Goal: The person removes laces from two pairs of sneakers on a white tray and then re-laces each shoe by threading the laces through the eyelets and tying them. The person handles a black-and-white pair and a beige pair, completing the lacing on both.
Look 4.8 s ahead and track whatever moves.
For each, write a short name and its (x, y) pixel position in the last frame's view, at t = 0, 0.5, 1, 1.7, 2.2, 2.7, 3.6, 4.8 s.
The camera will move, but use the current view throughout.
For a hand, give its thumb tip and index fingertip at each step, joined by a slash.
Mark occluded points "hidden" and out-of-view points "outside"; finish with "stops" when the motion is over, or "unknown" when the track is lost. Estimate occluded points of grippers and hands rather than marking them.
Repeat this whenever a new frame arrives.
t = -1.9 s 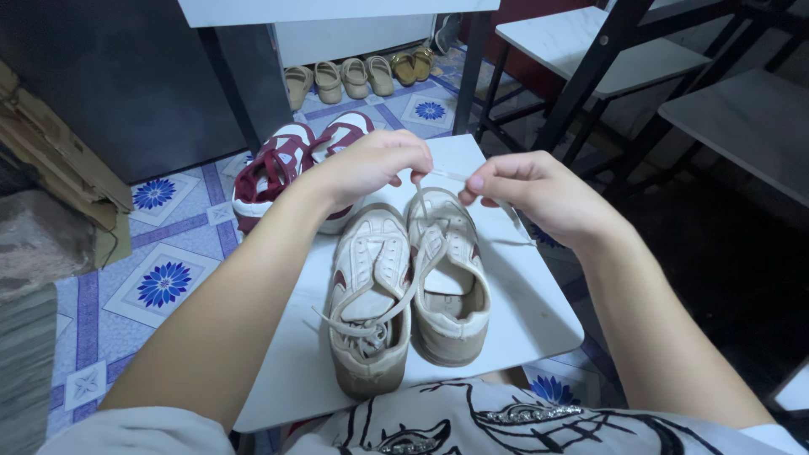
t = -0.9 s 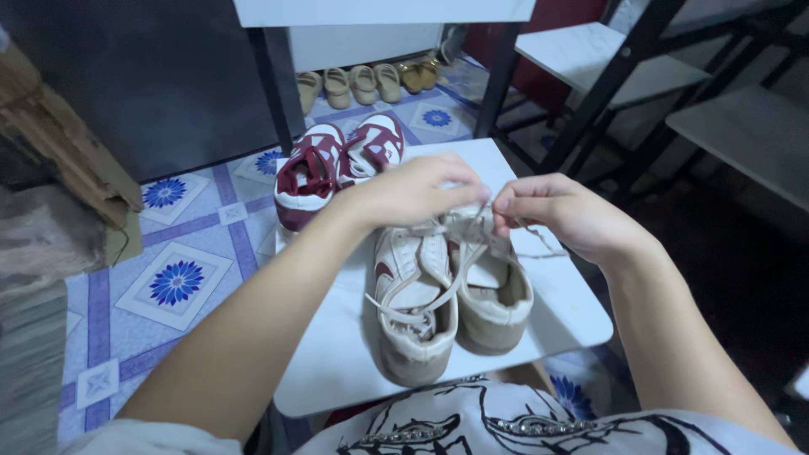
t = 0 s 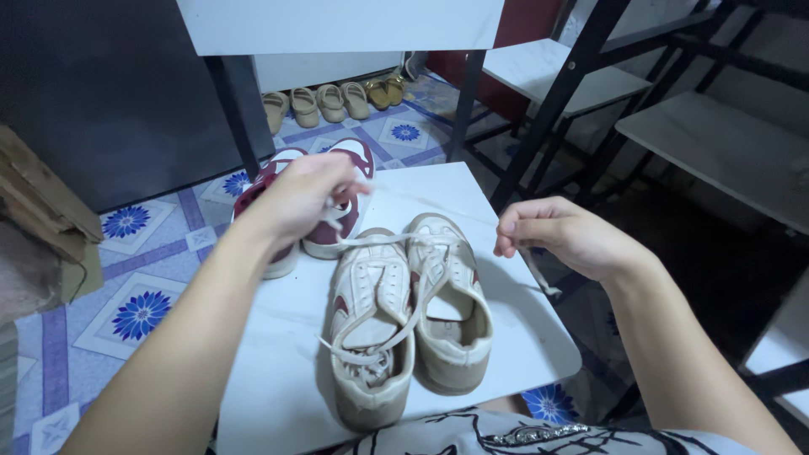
off-white shoelace: (417, 230) (458, 235) (420, 224) (432, 221) (409, 232) (427, 237) (455, 224) (474, 231)
left hand: (355, 168)/(354, 189) (465, 214)/(458, 225) (381, 209)/(367, 224) (410, 202)/(404, 218) (364, 182)/(361, 203) (401, 194)/(396, 183) (440, 256)/(436, 255) (467, 262)/(456, 254)
right hand: (506, 228)/(498, 245) (462, 219)/(465, 242) (477, 229)/(476, 247) (476, 221)/(474, 237) (476, 234)/(469, 244) (484, 241)/(483, 243) (473, 244)/(469, 242) (478, 252)/(469, 248)

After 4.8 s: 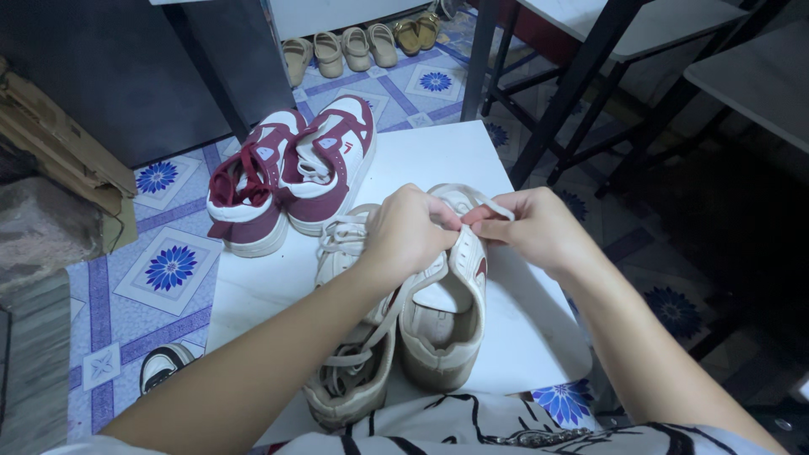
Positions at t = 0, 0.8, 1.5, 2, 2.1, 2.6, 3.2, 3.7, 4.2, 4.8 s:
beige sneaker with red logo: (445, 288) (448, 283) (449, 211) (447, 216) (447, 216) (447, 216) (447, 216) (447, 216) (447, 216) (432, 221)
off-white shoelace: (474, 205) (446, 213) (407, 203) (420, 195) (423, 196) (429, 182) (437, 183) (453, 188) (460, 183) (407, 216)
left hand: (463, 240)/(452, 230) (445, 233)/(436, 234) (379, 245)/(376, 246) (435, 242)/(427, 241) (423, 243)/(416, 246) (425, 252)/(416, 251) (436, 226)/(420, 228) (452, 220)/(441, 212) (466, 198)/(463, 186) (407, 198)/(417, 202)
right hand: (477, 229)/(468, 224) (478, 254)/(505, 225) (486, 185)/(498, 183) (440, 242)/(439, 226) (449, 237)/(446, 221) (457, 229)/(471, 212) (474, 204)/(484, 199) (472, 206)/(473, 195) (473, 204)/(474, 194) (426, 250)/(452, 252)

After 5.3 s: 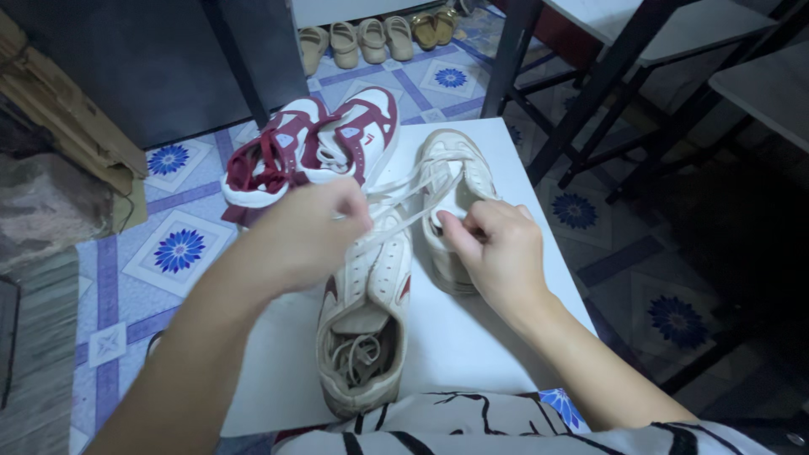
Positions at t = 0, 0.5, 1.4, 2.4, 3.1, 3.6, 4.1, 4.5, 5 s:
beige sneaker with red logo: (455, 209) (458, 200) (463, 190) (461, 196) (455, 201) (450, 208) (460, 230) (439, 190) (468, 252)
off-white shoelace: (404, 202) (443, 175) (282, 159) (449, 179) (448, 189) (443, 199) (472, 190) (528, 303) (482, 309)
left hand: (366, 223)/(364, 225) (428, 186)/(416, 191) (85, 137)/(96, 166) (483, 143)/(450, 157) (463, 159)/(464, 169) (459, 168)/(458, 186) (485, 108)/(492, 129) (514, 267)/(545, 283) (463, 222)/(452, 235)
right hand: (442, 219)/(472, 237) (429, 211)/(454, 229) (438, 183)/(470, 184) (468, 166)/(467, 178) (446, 200)/(453, 164) (457, 199)/(449, 172) (476, 238)/(491, 235) (501, 244)/(482, 227) (469, 301)/(450, 284)

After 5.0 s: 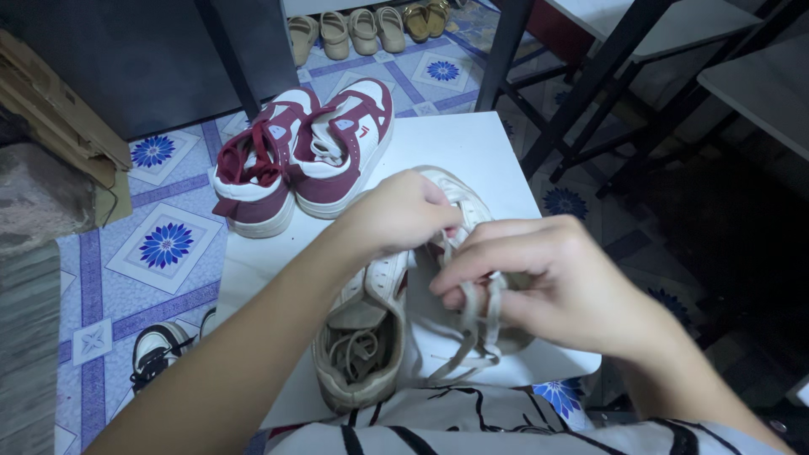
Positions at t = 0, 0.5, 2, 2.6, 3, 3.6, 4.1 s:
beige sneaker with red logo: (465, 246) (479, 262) stops
off-white shoelace: (478, 303) (486, 199) (453, 222) (475, 194) (478, 197) (501, 175) (471, 179)
left hand: (457, 216)/(447, 229) (289, 106)/(290, 131) (450, 220)/(467, 234) (458, 207)/(471, 227) (479, 178)/(492, 196) (436, 212)/(444, 229) (437, 195)/(439, 201)
right hand: (466, 296)/(447, 279) (713, 100)/(707, 92) (505, 172)/(501, 190) (556, 107)/(539, 120) (507, 144)/(483, 159) (623, 93)/(602, 103) (549, 129)/(530, 159)

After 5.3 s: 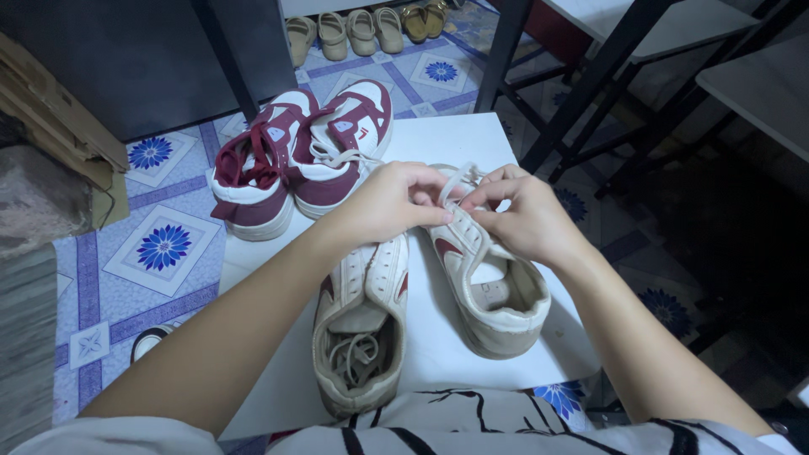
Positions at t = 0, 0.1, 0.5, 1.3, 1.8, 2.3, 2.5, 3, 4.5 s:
off-white shoelace: (458, 183) (458, 184) (468, 191) (480, 208) (471, 201) (471, 200) (476, 202) (464, 204) (456, 203)
left hand: (446, 220)/(452, 202) (448, 222)/(454, 199) (445, 225)/(452, 206) (445, 226)/(449, 204) (447, 224)/(450, 205) (445, 225)/(449, 206) (444, 225)/(447, 206) (445, 227)/(447, 210) (425, 202)/(432, 172)
right hand: (468, 220)/(464, 209) (471, 216)/(467, 209) (514, 197)/(510, 199) (591, 155)/(588, 159) (499, 226)/(500, 209) (493, 222)/(495, 213) (540, 210)/(544, 203) (504, 226)/(499, 203) (481, 187)/(479, 185)

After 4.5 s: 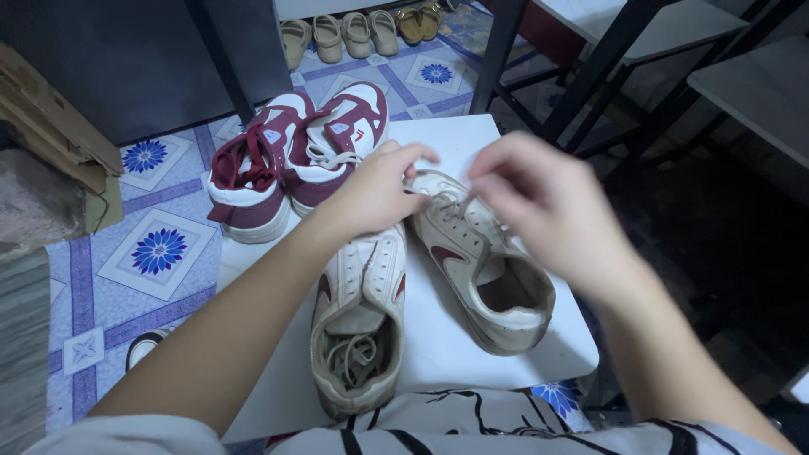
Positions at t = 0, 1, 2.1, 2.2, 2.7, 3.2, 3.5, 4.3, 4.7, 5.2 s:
off-white shoelace: (455, 205) (473, 179) (476, 189) (480, 190) (472, 175) (493, 154) (429, 142) (405, 145) (474, 178) (474, 182)
left hand: (424, 204)/(431, 174) (472, 151)/(457, 152) (498, 168)/(488, 186) (498, 170)/(490, 185) (429, 142)/(425, 161) (474, 139)/(471, 155) (349, 104)/(340, 130) (312, 99)/(309, 110) (471, 218)/(462, 217) (471, 225)/(465, 213)
right hand: (479, 189)/(478, 186) (527, 119)/(521, 134) (512, 180)/(499, 184) (511, 179)/(501, 189) (548, 166)/(550, 185) (532, 159)/(532, 176) (531, 163)/(528, 176) (515, 191)/(516, 198) (484, 195)/(475, 196) (487, 193)/(486, 186)

